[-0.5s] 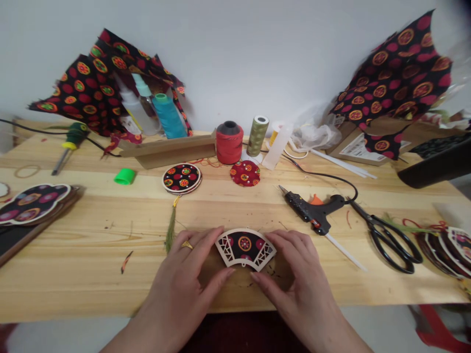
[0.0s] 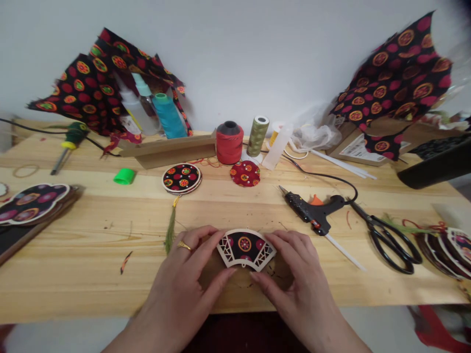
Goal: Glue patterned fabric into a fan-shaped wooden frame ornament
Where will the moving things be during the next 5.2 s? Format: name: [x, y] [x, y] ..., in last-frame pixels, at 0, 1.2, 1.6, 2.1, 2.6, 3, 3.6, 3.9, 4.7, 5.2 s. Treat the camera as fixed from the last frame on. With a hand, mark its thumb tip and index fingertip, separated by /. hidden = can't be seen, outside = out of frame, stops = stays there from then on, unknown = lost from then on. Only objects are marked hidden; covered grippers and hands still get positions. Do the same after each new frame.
right hand: [257, 268]/[262, 236] [257, 266]/[260, 239] [256, 268]/[260, 239] [257, 269]/[269, 233] [259, 267]/[271, 234] [258, 267]/[272, 246] [261, 264]/[273, 237] [262, 262]/[274, 230] [261, 260]/[269, 240] [262, 261]/[268, 243]

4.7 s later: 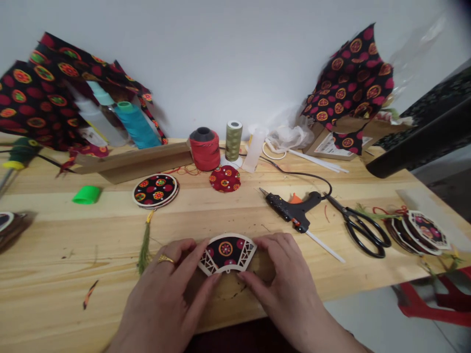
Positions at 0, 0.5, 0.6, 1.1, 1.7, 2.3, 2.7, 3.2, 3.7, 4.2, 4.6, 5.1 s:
left hand: [211, 269]/[211, 241] [211, 271]/[210, 242] [211, 270]/[209, 242] [207, 269]/[207, 242] [210, 270]/[217, 240] [209, 270]/[217, 240] [210, 270]/[218, 240] [208, 269]/[218, 241] [207, 269]/[220, 242] [204, 266]/[217, 239] [163, 271]/[171, 244] [207, 269]/[208, 252]
right hand: [245, 268]/[251, 245] [246, 268]/[250, 249] [246, 268]/[250, 249] [247, 267]/[250, 249] [245, 267]/[250, 249] [236, 263]/[230, 238] [233, 262]/[228, 239] [232, 263]/[229, 240] [231, 262]/[229, 231] [215, 288]/[224, 241] [212, 294]/[224, 241] [214, 294]/[224, 244]

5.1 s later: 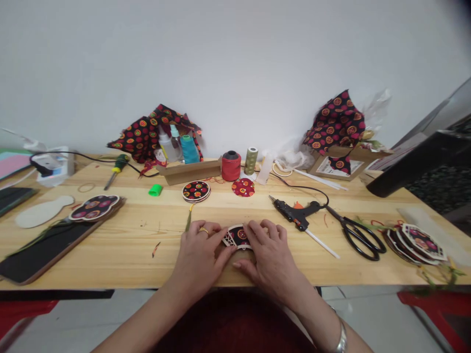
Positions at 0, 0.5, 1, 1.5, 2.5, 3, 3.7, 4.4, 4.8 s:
black hot glue gun: [296, 214] [296, 214] [296, 214] [296, 214] [296, 214] [296, 214] [296, 214] [296, 204] [297, 196]
left hand: [230, 243]/[231, 233] [233, 244]/[230, 232] [234, 246]/[231, 231] [233, 247]/[230, 232] [234, 245]/[241, 225] [234, 246]/[240, 226] [235, 243]/[241, 225] [208, 228]/[216, 212] [180, 216]/[186, 210]
right hand: [234, 259]/[242, 228] [235, 258]/[242, 229] [257, 248]/[252, 222] [251, 244]/[249, 226] [254, 247]/[251, 227] [253, 247]/[250, 226] [284, 228]/[287, 205] [298, 207]/[294, 196] [284, 215]/[281, 204]

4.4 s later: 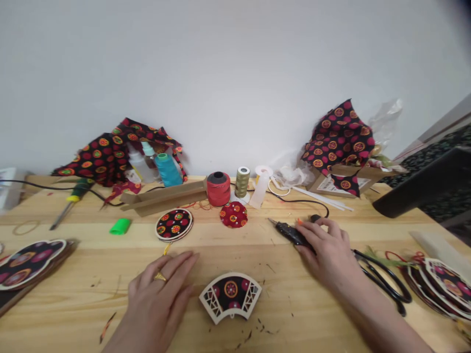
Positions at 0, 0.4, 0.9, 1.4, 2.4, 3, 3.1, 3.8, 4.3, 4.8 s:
left hand: [187, 283]/[199, 257] [150, 267]/[162, 252] [190, 229]/[208, 218] [206, 208]/[207, 198] [182, 202]/[192, 199] [184, 263]/[189, 254] [173, 274]/[176, 267] [220, 306]/[222, 274] [220, 305]/[226, 278] [221, 306]/[226, 277]
right hand: [302, 241]/[296, 226] [286, 260]/[281, 244] [273, 273]/[263, 271] [274, 272]/[264, 270] [273, 270]/[264, 272] [276, 272]/[265, 271] [276, 275]/[268, 268] [246, 309]/[239, 278] [247, 306]/[238, 281] [248, 304]/[241, 278]

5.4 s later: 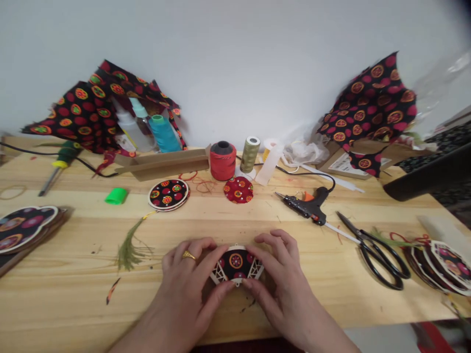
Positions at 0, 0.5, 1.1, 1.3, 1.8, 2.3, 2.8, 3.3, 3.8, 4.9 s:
fan-shaped wooden ornament with patterned fabric: [236, 264] [237, 267] [236, 265] [235, 263] [216, 241] [192, 215] stops
round red patterned fabric piece: [238, 189] [238, 189] [238, 189] [238, 189] [238, 189] [238, 189] [237, 188] [359, 188] [375, 206] [375, 206]
olive green thread spool: [249, 155] [249, 155] [249, 155] [249, 155] [249, 155] [249, 155] [249, 155] [249, 155] [249, 155] [253, 139]
left hand: [226, 277]/[229, 250] [205, 273]/[208, 240] [215, 279]/[213, 242] [213, 274]/[214, 240] [197, 253]/[193, 217] [179, 225]/[168, 199] [181, 234]/[176, 209] [183, 233]/[181, 209] [182, 232]/[180, 209] [175, 233]/[178, 214]
right hand: [252, 278]/[244, 252] [272, 269]/[269, 245] [254, 286]/[254, 243] [254, 283]/[253, 243] [252, 287]/[257, 241] [261, 256]/[249, 235] [238, 209]/[233, 209] [388, 187]/[376, 180] [251, 265]/[254, 279] [254, 126]/[251, 122]

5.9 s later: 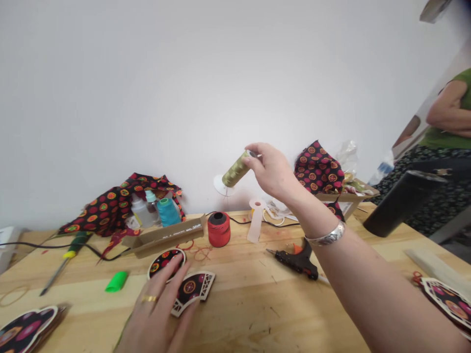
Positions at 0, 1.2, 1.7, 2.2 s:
olive green thread spool: [236, 171] [268, 255] [232, 241] [233, 239]
right hand: [246, 157]/[244, 151] [287, 254]/[277, 237] [232, 232]/[232, 228] outside

